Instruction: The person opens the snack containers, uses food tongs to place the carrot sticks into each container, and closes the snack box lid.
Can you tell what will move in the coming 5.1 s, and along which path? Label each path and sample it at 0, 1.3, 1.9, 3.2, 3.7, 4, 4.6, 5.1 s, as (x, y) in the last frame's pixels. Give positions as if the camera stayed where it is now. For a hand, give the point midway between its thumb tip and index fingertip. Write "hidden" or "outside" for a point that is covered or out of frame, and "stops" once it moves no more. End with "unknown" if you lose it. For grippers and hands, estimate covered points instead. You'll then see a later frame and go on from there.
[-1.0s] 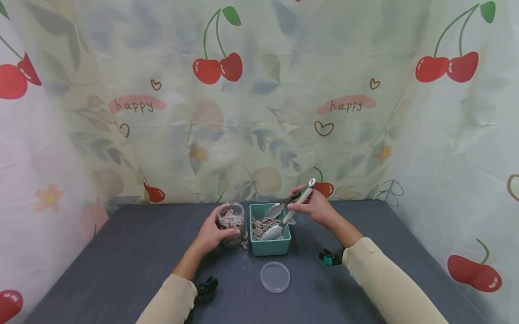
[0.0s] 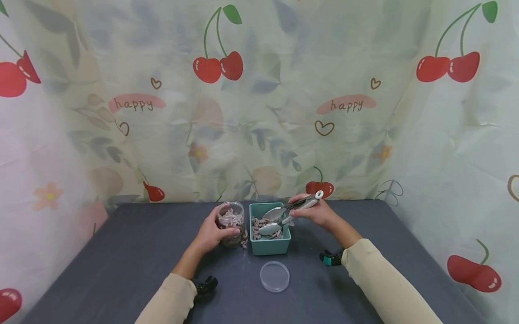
metal food tongs with white grips: (292, 211) (291, 210) (295, 200) (266, 189) (261, 191) stops
bunch of pale snack strips: hidden (266, 221) (264, 210) (232, 200) (228, 206) (229, 209) hidden hidden
right hand: (290, 206) (288, 204) (293, 194) (265, 185) (260, 188) stops

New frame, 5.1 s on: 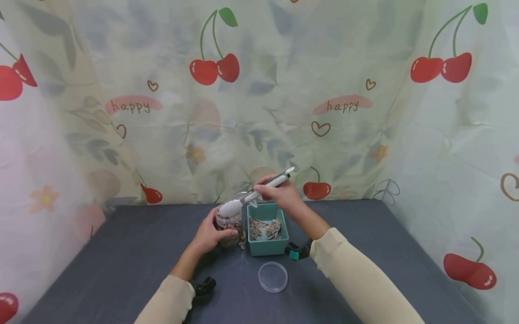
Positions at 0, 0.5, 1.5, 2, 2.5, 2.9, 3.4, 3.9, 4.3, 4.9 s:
metal food tongs with white grips: (258, 191) (261, 188) (259, 191) (275, 187) (287, 193) (292, 205) (290, 211) (288, 213) stops
right hand: (256, 186) (260, 183) (257, 187) (275, 182) (288, 189) (293, 199) (290, 205) (285, 208) stops

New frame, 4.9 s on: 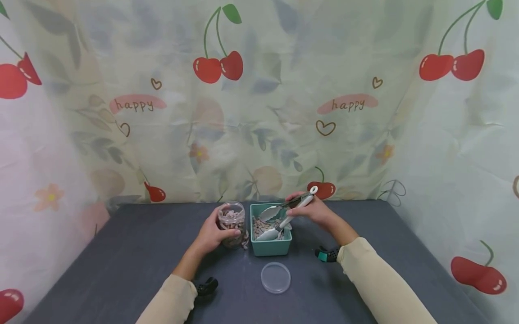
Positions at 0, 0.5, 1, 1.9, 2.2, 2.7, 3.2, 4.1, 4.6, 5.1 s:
metal food tongs with white grips: (289, 211) (285, 209) (285, 207) (289, 206) (292, 202) (291, 190) (278, 182) (265, 188) (271, 188) (285, 187)
bunch of pale snack strips: hidden hidden (261, 222) (261, 219) (263, 214) (260, 199) (244, 190) (230, 199) hidden hidden
right hand: (286, 205) (283, 203) (284, 202) (288, 200) (291, 196) (290, 185) (278, 178) (266, 184) (272, 183) (286, 182)

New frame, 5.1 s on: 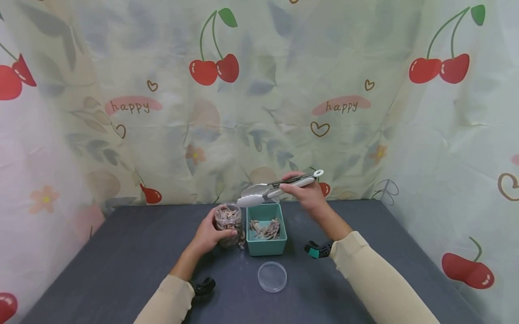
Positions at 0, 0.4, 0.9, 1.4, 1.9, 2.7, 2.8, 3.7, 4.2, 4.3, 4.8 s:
metal food tongs with white grips: (281, 187) (289, 191) (291, 198) (291, 201) (285, 203) stops
right hand: (282, 182) (289, 187) (291, 192) (288, 196) (281, 198) stops

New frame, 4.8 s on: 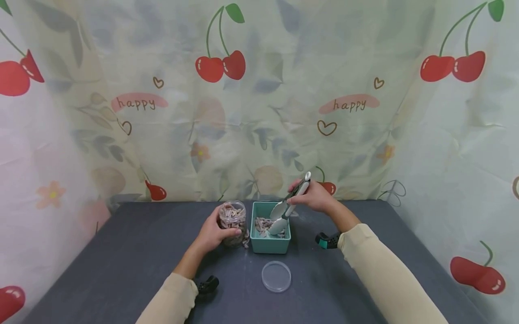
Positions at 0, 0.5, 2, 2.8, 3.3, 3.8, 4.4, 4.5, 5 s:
metal food tongs with white grips: (291, 201) (292, 203) (290, 207) (289, 211) (289, 209) (290, 210) (294, 205) (295, 202) (293, 188)
bunch of pale snack strips: hidden hidden hidden hidden (263, 221) (263, 220) (264, 214) (264, 212) (260, 195)
right hand: (288, 196) (290, 197) (290, 200) (288, 204) (289, 203) (290, 203) (294, 196) (295, 194) (293, 181)

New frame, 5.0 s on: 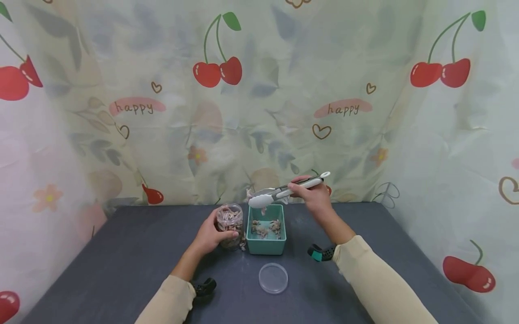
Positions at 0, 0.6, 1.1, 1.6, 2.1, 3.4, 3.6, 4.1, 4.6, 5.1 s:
metal food tongs with white grips: (289, 190) (269, 187) (264, 188) (262, 191) (255, 191) (257, 186) (261, 185) (263, 187) (261, 185) (257, 190)
bunch of pale snack strips: (256, 197) (235, 198) (231, 203) (230, 207) (230, 209) hidden hidden hidden hidden hidden
right hand: (289, 183) (270, 180) (263, 183) (261, 186) (254, 187) (255, 181) (259, 179) (260, 183) (259, 180) (256, 185)

